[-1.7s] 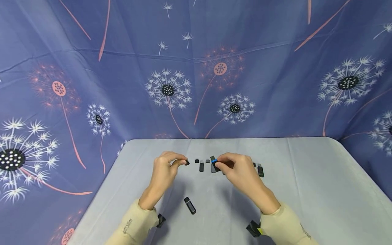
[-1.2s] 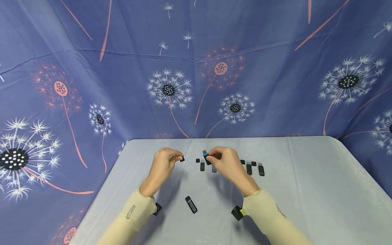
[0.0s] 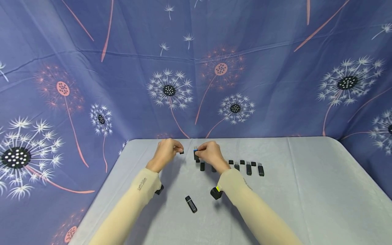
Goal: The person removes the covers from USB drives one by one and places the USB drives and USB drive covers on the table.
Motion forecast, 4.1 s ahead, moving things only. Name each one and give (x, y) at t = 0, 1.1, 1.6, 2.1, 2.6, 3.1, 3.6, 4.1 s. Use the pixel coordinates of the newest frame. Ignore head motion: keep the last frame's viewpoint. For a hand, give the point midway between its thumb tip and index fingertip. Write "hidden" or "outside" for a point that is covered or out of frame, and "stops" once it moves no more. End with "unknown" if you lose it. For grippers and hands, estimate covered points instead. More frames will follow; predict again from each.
black USB drive with blue band: (196, 154) (192, 163) stops
small black USB cap: (181, 152) (185, 159) stops
left hand: (187, 150) (191, 158) (193, 159) (192, 158) (193, 158) (193, 158) (192, 155) (195, 160)
right hand: (199, 152) (195, 163) (196, 163) (197, 163) (198, 163) (205, 163) (210, 166) (218, 169)

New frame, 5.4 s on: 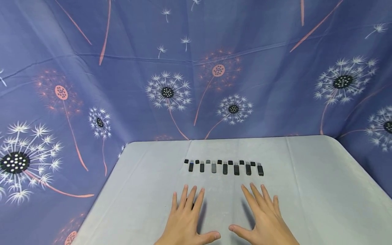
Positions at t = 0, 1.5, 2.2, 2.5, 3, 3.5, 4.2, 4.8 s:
black USB drive with silver band: (192, 207) (192, 207) (190, 206) (190, 208) (194, 207) (215, 202) (227, 203) (228, 206)
small black USB cap: (188, 200) (188, 200) (185, 204) (184, 206) (188, 205) (209, 199) (222, 199) (222, 200)
left hand: (214, 210) (185, 206) (183, 205) unknown
right hand: (239, 206) (195, 210) (190, 212) (191, 214) (196, 214) (214, 209) (227, 208) (228, 209)

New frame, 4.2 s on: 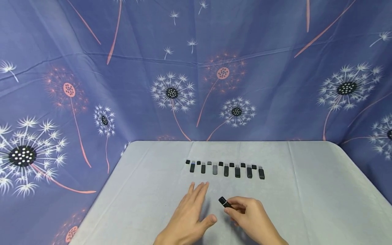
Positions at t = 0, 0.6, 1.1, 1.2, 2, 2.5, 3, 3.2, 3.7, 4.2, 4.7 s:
black USB drive with silver band: (228, 205) (229, 207) (231, 210) (231, 211) stops
small black USB cap: (222, 200) (222, 202) (223, 206) (224, 207) (223, 208) (223, 210) (223, 212) (222, 214) (222, 212) (221, 210) (221, 209)
left hand: (216, 198) (229, 201) (234, 207) (234, 207) (236, 208) (236, 216) (234, 217) (233, 218) (232, 218) (231, 217) (231, 214)
right hand: (228, 209) (229, 211) (229, 214) (230, 214) (230, 215) (229, 216) (227, 219) stops

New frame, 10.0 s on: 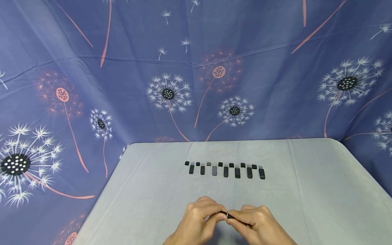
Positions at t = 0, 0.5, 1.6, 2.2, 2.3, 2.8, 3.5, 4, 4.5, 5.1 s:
black USB drive with silver band: (235, 218) (245, 211) (249, 200) (249, 192) (249, 191) (245, 184) (232, 177) (222, 169) (212, 162) (202, 160)
small black USB cap: (223, 213) (206, 202) (205, 203) (201, 196) (200, 195) (197, 189) (188, 179) (181, 170) (177, 161) (174, 159)
left hand: (231, 217) (214, 204) (210, 208) (205, 201) (204, 199) (200, 190) (191, 180) (185, 169) (181, 160) (177, 157)
right hand: (230, 220) (245, 216) (253, 204) (253, 196) (253, 193) (251, 185) (237, 178) (226, 170) (215, 163) (206, 160)

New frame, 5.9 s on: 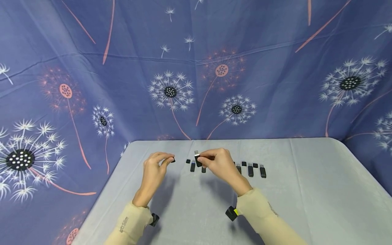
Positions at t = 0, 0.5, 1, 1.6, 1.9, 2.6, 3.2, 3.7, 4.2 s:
black USB drive with silver band: (198, 159) (195, 159) (193, 159) (192, 158) (192, 157) (187, 156) stops
right hand: (201, 159) (198, 159) (196, 159) (195, 159) (195, 158) (189, 157) stops

